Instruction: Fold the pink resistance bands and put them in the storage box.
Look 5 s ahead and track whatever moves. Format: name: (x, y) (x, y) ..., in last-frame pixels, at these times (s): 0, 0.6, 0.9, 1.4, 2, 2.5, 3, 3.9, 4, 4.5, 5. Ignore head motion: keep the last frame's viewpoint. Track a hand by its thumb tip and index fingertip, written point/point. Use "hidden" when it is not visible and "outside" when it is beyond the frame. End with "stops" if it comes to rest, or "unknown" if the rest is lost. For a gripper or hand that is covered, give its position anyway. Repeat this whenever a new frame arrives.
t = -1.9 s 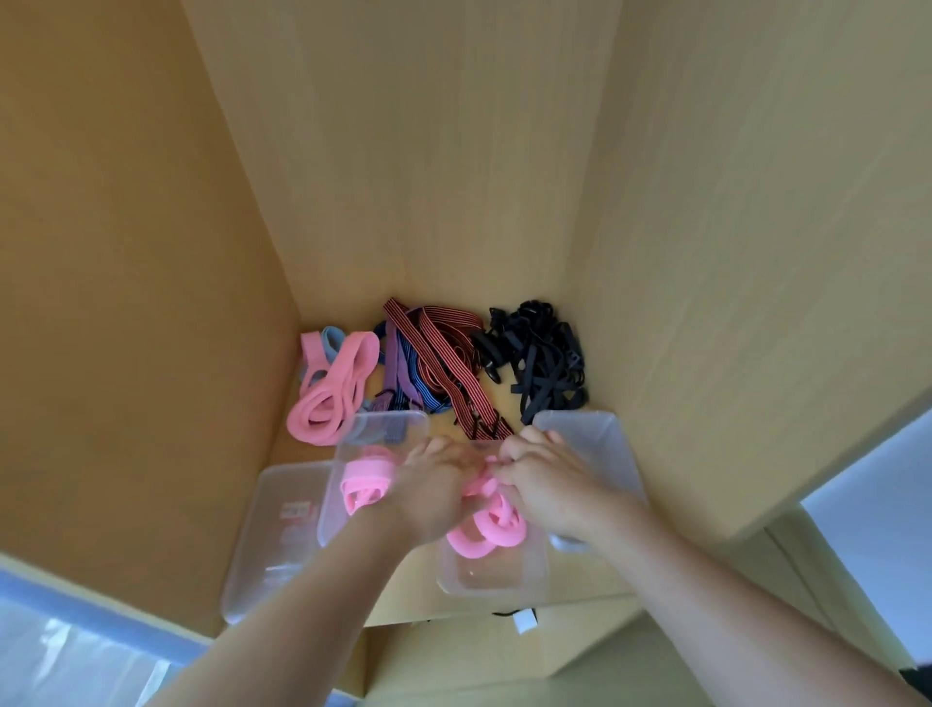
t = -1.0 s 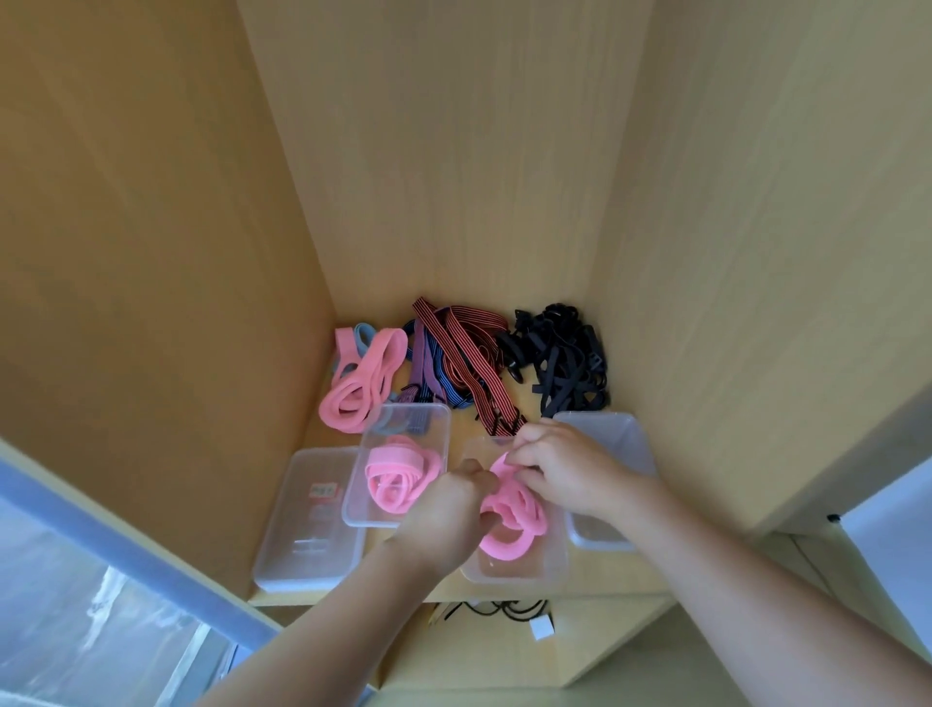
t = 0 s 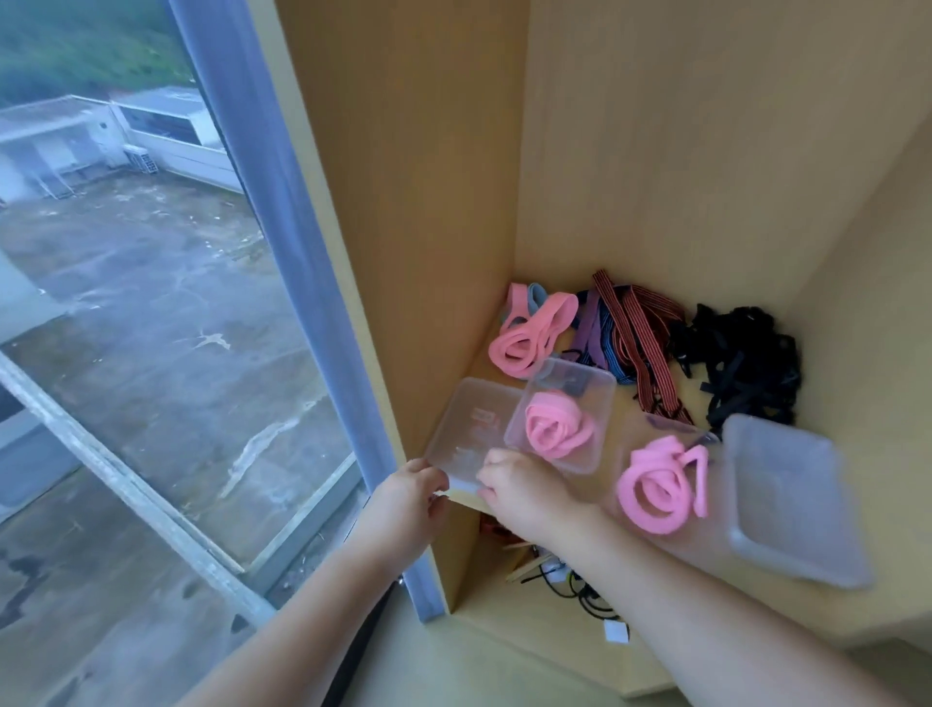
clear plastic lid: (473, 430) (474, 434) (473, 430) (480, 415) (563, 389) (681, 461) (672, 479) (654, 473) (655, 473) (657, 466) (655, 464)
left hand: (434, 493)/(442, 496) (410, 503)/(416, 515) (415, 494)/(432, 493) (438, 460)/(458, 420) (500, 451)/(524, 424) (675, 540)/(650, 477) (675, 545)/(640, 493) (642, 576)/(649, 516) (649, 560)/(645, 525) (679, 554)/(664, 523) (681, 524)/(669, 500)
right hand: (479, 479)/(486, 482) (494, 481)/(479, 477) (484, 470)/(481, 473) (479, 451)/(480, 455) (591, 355)/(624, 315) (703, 385)/(683, 378) (665, 404)/(647, 410) (678, 413)/(661, 427) (682, 418)/(672, 428) (685, 412)/(662, 415) (648, 415)/(643, 382)

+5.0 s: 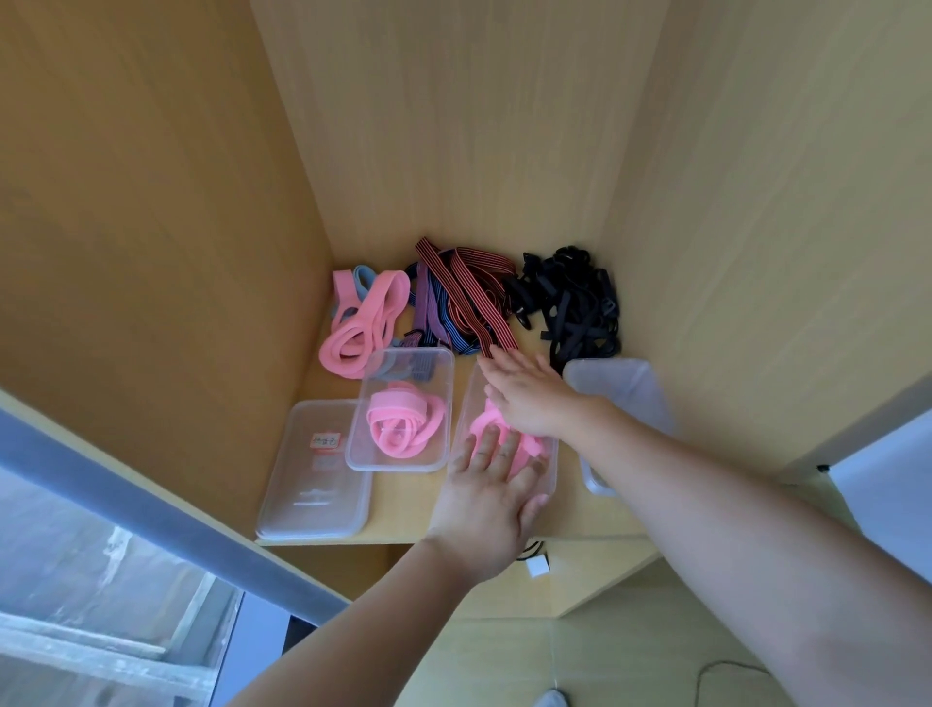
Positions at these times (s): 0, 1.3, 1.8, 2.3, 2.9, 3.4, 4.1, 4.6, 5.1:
coiled pink resistance bands: (502, 434) (430, 383) (402, 384) (404, 367) (409, 349) (405, 358) stops
clear plastic box: (508, 442) (422, 398) (400, 393) (404, 377) (408, 361) stops
clear plastic lid: (507, 433) (419, 390) (400, 388) (404, 371) (408, 354) stops
clear plastic box: (620, 408) (620, 408) (620, 408) (620, 408) (620, 408) (604, 422) (624, 426) (605, 390) (513, 430)
left hand: (536, 490)/(528, 463) (416, 483)/(458, 428) (407, 511)/(425, 437) (390, 472)/(426, 416) (422, 471)/(426, 405) (481, 476)/(514, 433) (505, 515)/(529, 474) (529, 481)/(540, 432) (476, 490)/(488, 472)
right hand: (492, 384)/(482, 350) (438, 324)/(418, 342) (413, 326)/(413, 299) (431, 329)/(443, 297) (484, 336)/(481, 322) (581, 432)/(589, 403) (643, 487)/(657, 489) (634, 465)/(611, 463) (544, 514)/(546, 508)

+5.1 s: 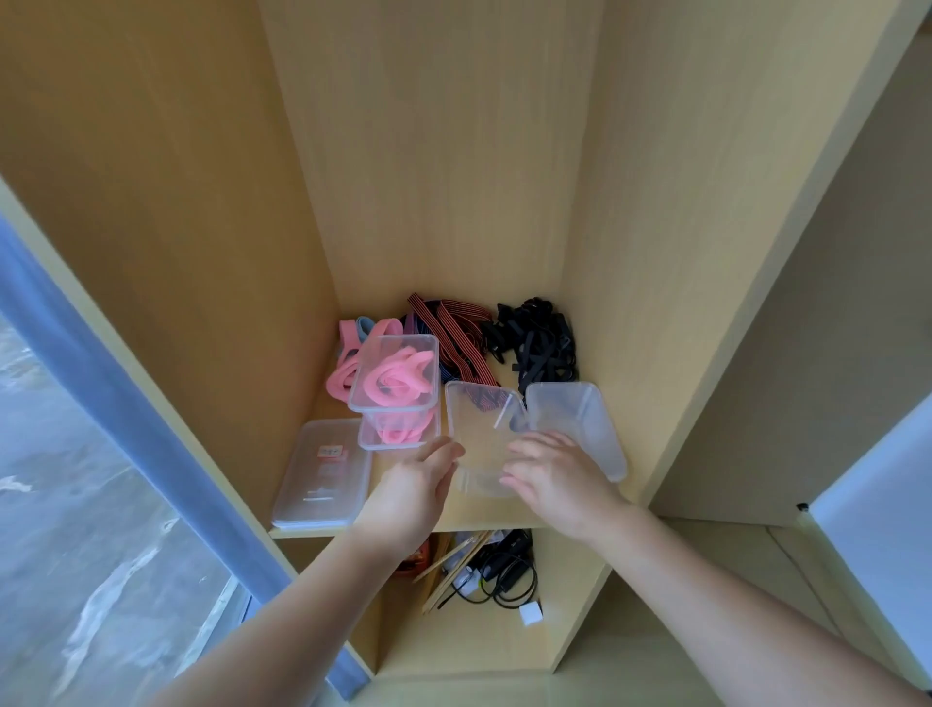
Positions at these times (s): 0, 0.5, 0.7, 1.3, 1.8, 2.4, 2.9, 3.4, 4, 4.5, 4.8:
clear plastic box: (486, 437) (488, 461) (486, 427) stops
pink figure-eight resistance bands: (357, 360) (357, 360) (357, 360) (357, 360) (357, 360) (368, 337) (364, 281) (374, 199) (385, 197) (438, 185) (440, 162)
left hand: (451, 464)/(460, 453) (419, 497)/(452, 471) (392, 474)/(422, 451) (347, 364)/(356, 361) (345, 323)/(353, 327) (332, 332)/(343, 330) (325, 293)/(337, 285) (344, 192)/(336, 176) (365, 179)/(376, 194) (417, 81)/(434, 77) (443, 58)/(459, 60)
right hand: (505, 484)/(509, 485) (494, 509)/(506, 506) (478, 457)/(492, 464) (404, 328)/(417, 338) (396, 312)/(390, 319) (381, 320)/(387, 328) (370, 240)/(350, 246) (379, 143)/(359, 147) (394, 132)/(381, 148) (487, 155)/(445, 115) (480, 115)/(472, 73)

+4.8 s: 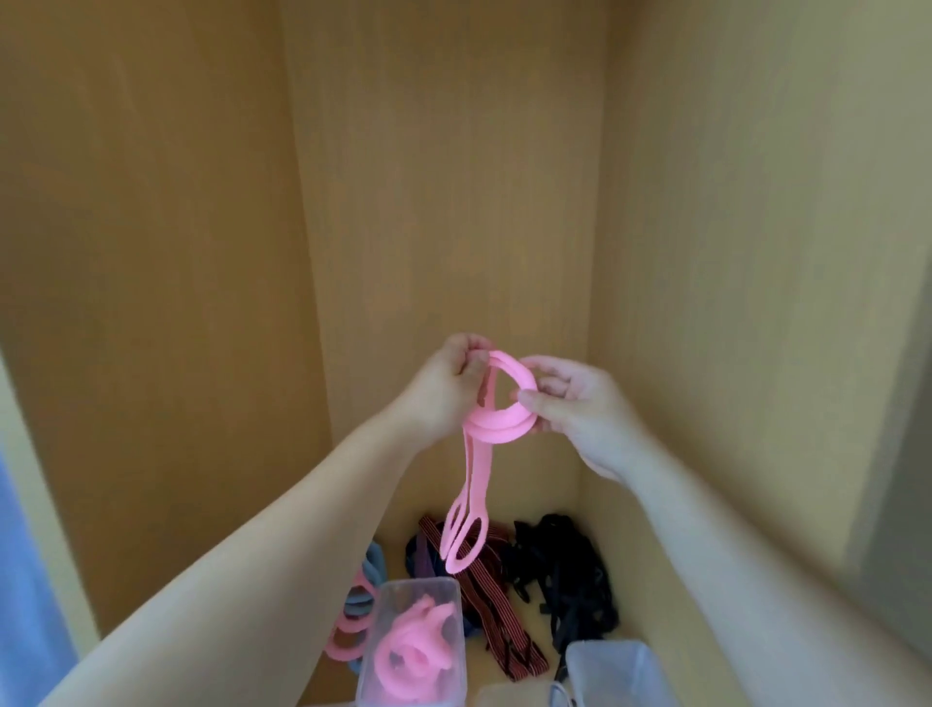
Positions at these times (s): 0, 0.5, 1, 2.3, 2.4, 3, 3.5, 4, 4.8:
pink figure-eight resistance bands: (485, 445) (513, 424) (488, 432) (511, 445) (505, 450) (499, 444) (495, 460) (513, 434) (514, 438)
left hand: (482, 350)/(494, 350) (504, 391)/(483, 352) (483, 378)/(475, 371) (476, 332)/(493, 324) (471, 311)/(487, 315) (479, 327)/(499, 319) (482, 314)/(493, 327) (503, 357)/(518, 366) (495, 390)/(493, 388)
right hand: (517, 397)/(507, 362) (513, 367)/(506, 335) (508, 358)/(499, 340) (531, 312)/(507, 313) (522, 327)/(490, 336) (524, 319)/(513, 289) (517, 311)/(502, 297) (523, 319)/(504, 311) (519, 381)/(486, 426)

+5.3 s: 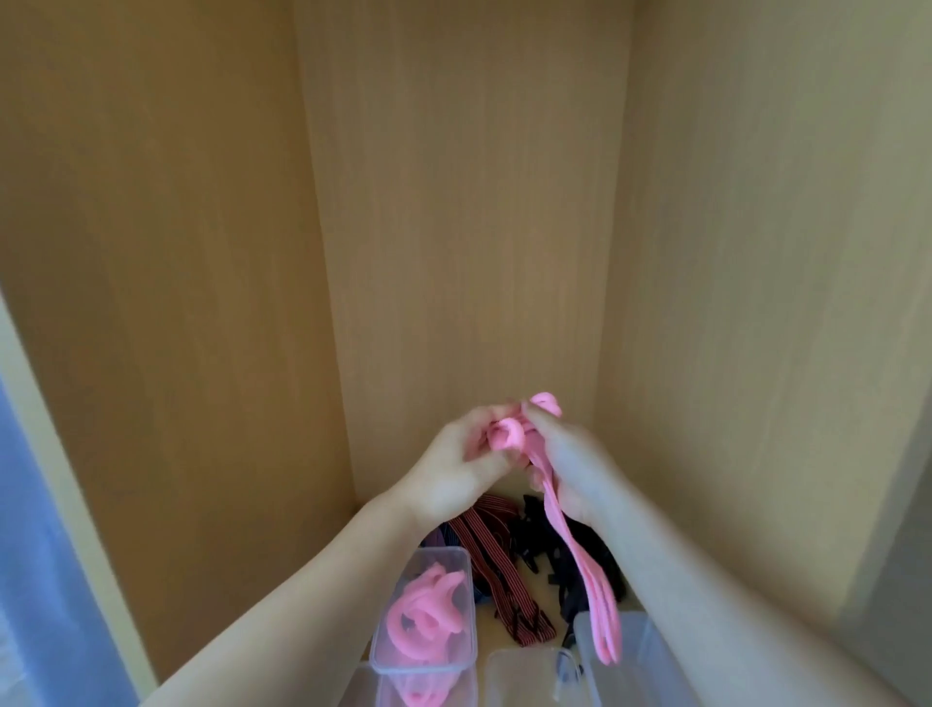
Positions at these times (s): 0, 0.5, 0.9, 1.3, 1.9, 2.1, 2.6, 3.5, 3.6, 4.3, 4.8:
pink figure-eight resistance bands: (539, 459) (510, 494) (515, 512) (525, 507) (546, 522) (547, 536) (536, 549) (525, 541) (528, 544) (533, 578) (524, 555)
left hand: (522, 442)/(527, 416) (496, 459)/(491, 433) (491, 483)/(486, 451) (503, 483)/(492, 449) (524, 516)/(523, 488) (527, 536)/(531, 521) (528, 543)/(513, 521) (523, 541)/(497, 524) (527, 546)/(497, 521) (512, 556)/(529, 536) (501, 533)/(484, 510)
right hand: (515, 405)/(502, 434) (491, 428)/(479, 458) (484, 451)/(481, 496) (499, 451)/(501, 484) (517, 513)/(516, 500) (521, 522)/(522, 521) (511, 530)/(522, 552) (493, 537)/(526, 565) (495, 537)/(533, 562) (502, 579)/(510, 572) (512, 537)/(534, 570)

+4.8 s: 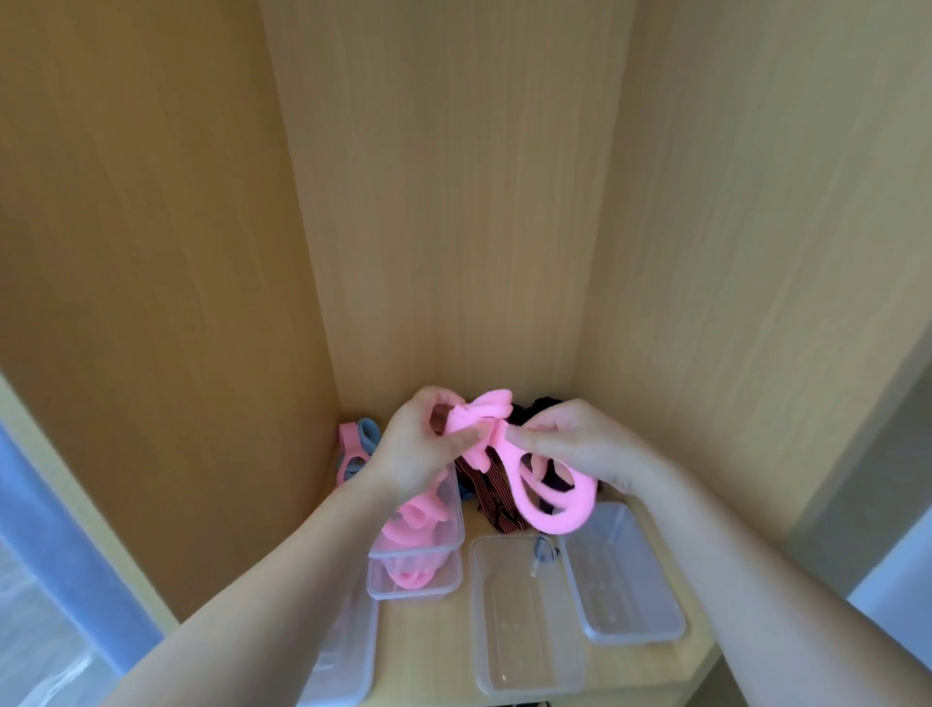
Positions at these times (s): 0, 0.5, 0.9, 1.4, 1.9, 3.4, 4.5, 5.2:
pink figure-eight resistance bands: (510, 449) (525, 450) (495, 437) (510, 446) (490, 435) (502, 415) (501, 442) (520, 582)
left hand: (487, 430)/(470, 408) (505, 456)/(486, 418) (506, 443)/(470, 432) (527, 453)/(508, 413) (504, 427)/(482, 412) (506, 403)/(498, 400) (518, 435)/(494, 429) (548, 614)/(526, 562)
right hand: (498, 431)/(519, 462) (505, 432)/(537, 451) (511, 442)/(496, 449) (530, 423)/(502, 435) (513, 445)/(502, 399) (501, 442)/(511, 397) (528, 470)/(500, 441) (527, 589)/(506, 570)

